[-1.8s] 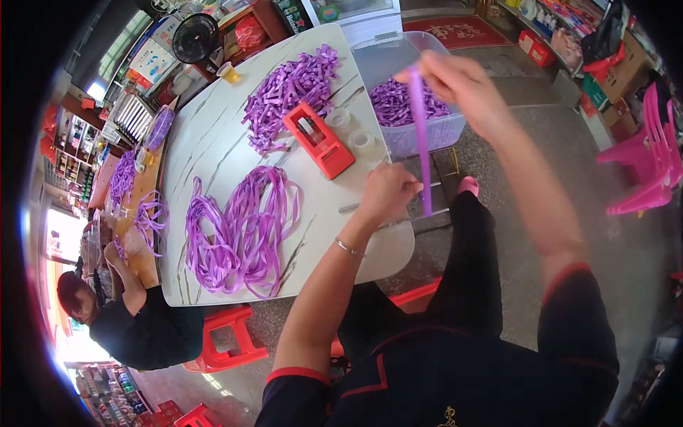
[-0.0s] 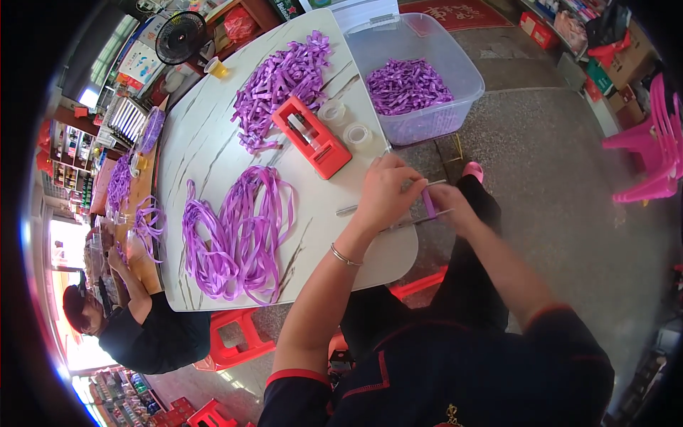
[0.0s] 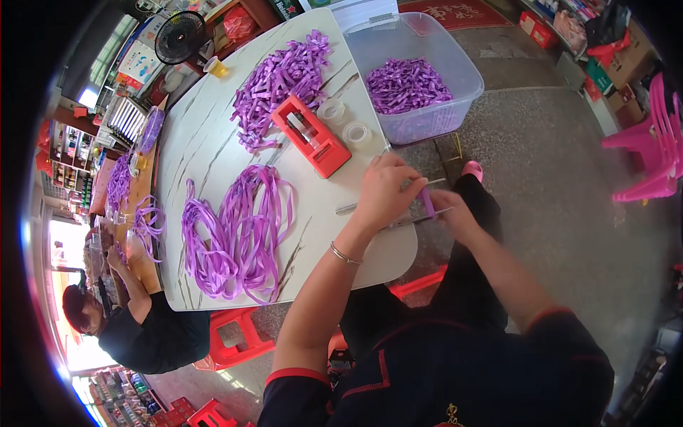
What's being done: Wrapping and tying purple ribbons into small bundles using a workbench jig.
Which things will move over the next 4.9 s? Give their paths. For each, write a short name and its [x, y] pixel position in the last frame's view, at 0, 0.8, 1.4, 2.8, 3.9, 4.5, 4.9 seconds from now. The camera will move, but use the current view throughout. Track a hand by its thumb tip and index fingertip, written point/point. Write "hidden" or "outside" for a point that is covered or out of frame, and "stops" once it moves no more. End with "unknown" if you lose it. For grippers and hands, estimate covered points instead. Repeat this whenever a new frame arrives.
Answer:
purple ribbon: [427, 202] [427, 198] [427, 198] [429, 221] [433, 211] [432, 204] [433, 199]
left hand: [420, 180]/[414, 176] [420, 220]/[424, 216] [423, 236]/[434, 216] [425, 247]/[439, 215] stops
right hand: [427, 192]/[420, 196] [431, 217]/[428, 218] [435, 215]/[431, 222] [334, 161]/[341, 164] [431, 201]/[438, 195] [435, 193]/[451, 181] [452, 184]/[449, 191]

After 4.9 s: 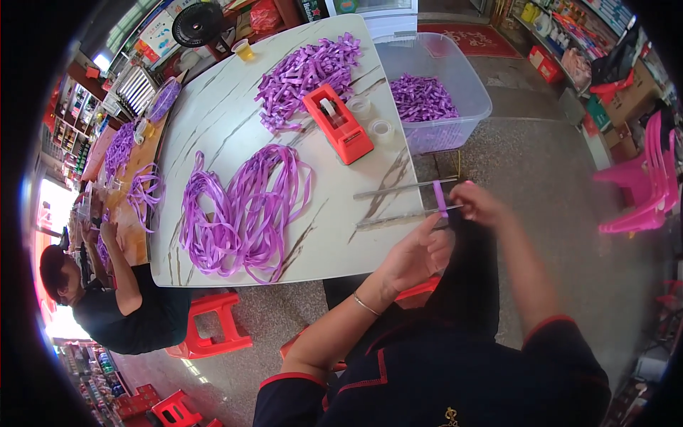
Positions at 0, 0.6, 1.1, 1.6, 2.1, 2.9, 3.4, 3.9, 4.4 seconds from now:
right hand: [456, 190]/[452, 196] [428, 199]/[420, 199] [434, 194]/[436, 201] [456, 183]/[441, 200] [440, 197]/[438, 203] [438, 195]/[433, 204] [437, 195]/[451, 197] [430, 196]/[425, 200] [440, 185]/[423, 190]

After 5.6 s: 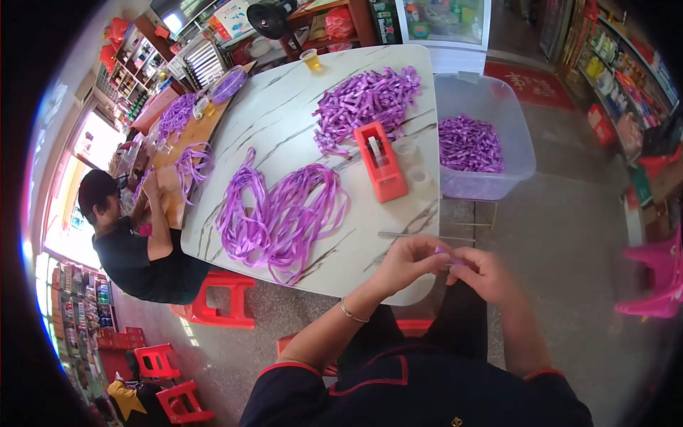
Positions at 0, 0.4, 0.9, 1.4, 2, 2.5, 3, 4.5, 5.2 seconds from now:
purple ribbon: [448, 257] [384, 171] hidden hidden hidden hidden hidden hidden hidden
purple ribbon: hidden hidden hidden hidden hidden [301, 194] [376, 286] [505, 252] [472, 256]
left hand: [445, 257]/[449, 251] [369, 167]/[374, 164] [176, 402]/[169, 390] [234, 356]/[223, 363] [296, 214]/[297, 209] [293, 187]/[288, 181] [382, 252]/[386, 245] [494, 270]/[497, 277] [446, 237]/[448, 255]
right hand: [453, 267]/[443, 256] [419, 269]/[412, 260] [400, 279]/[398, 272] [400, 279]/[398, 272] [402, 279]/[399, 271] [398, 271]/[394, 265] [405, 278]/[410, 236] [482, 285]/[484, 266] [490, 317]/[488, 308]

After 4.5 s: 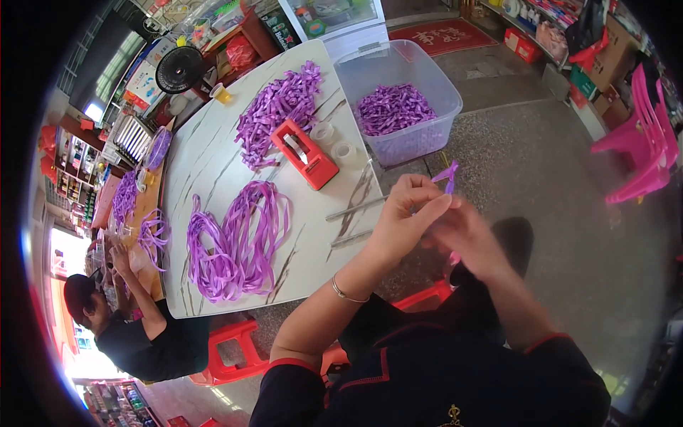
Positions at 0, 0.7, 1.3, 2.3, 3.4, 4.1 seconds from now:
purple ribbon: [448, 179] [422, 200] [427, 252] [421, 254] [410, 210] [421, 258]
left hand: [444, 201]/[453, 207] [375, 187]/[385, 204] [384, 228]/[383, 247] [410, 260]/[408, 268] [401, 189]/[395, 187] [400, 186]/[392, 183]
right hand: [441, 222]/[435, 203] [476, 255]/[471, 247] [458, 239]/[458, 223] [430, 254]/[429, 261] [413, 205]/[407, 211] [444, 331]/[442, 329]

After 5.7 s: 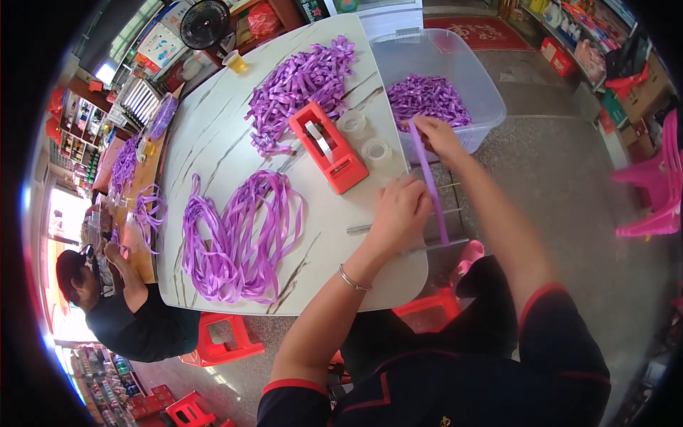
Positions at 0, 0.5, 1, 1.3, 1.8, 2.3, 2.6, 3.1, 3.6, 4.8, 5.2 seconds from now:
purple ribbon: [429, 179] [443, 244] [446, 231] [441, 202] [443, 222] [442, 224] [442, 222] [442, 220] [445, 225] [443, 233] [444, 233]
left hand: [428, 200]/[422, 201] [438, 210]/[433, 206] [435, 204]/[432, 202] [427, 189]/[423, 195] [437, 203]/[432, 200] [439, 207]/[432, 206] [438, 205]/[433, 205] [435, 269]/[443, 252] [425, 247]/[452, 252] [428, 249]/[451, 249] [430, 251]/[450, 252]
right hand: [415, 118]/[405, 126] [450, 285]/[442, 286] [469, 250]/[456, 246] [443, 161]/[429, 168] [443, 202]/[437, 207] [448, 234]/[445, 237] [445, 236]/[440, 237] [444, 241]/[439, 244] [447, 243]/[444, 249] [353, 165]/[359, 171] [361, 175]/[372, 176]

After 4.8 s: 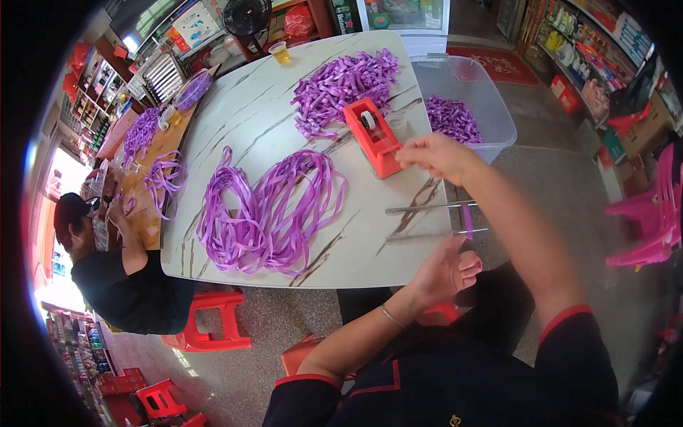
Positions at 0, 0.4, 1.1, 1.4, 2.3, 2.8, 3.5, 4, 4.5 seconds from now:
right hand: [398, 154]/[401, 161] [401, 166]/[408, 169] [461, 209]/[470, 212] [468, 220]/[473, 214] [462, 216]/[453, 218] [456, 220]/[442, 218] [456, 217]/[455, 221] [477, 208]/[469, 218] [459, 218]/[452, 221]

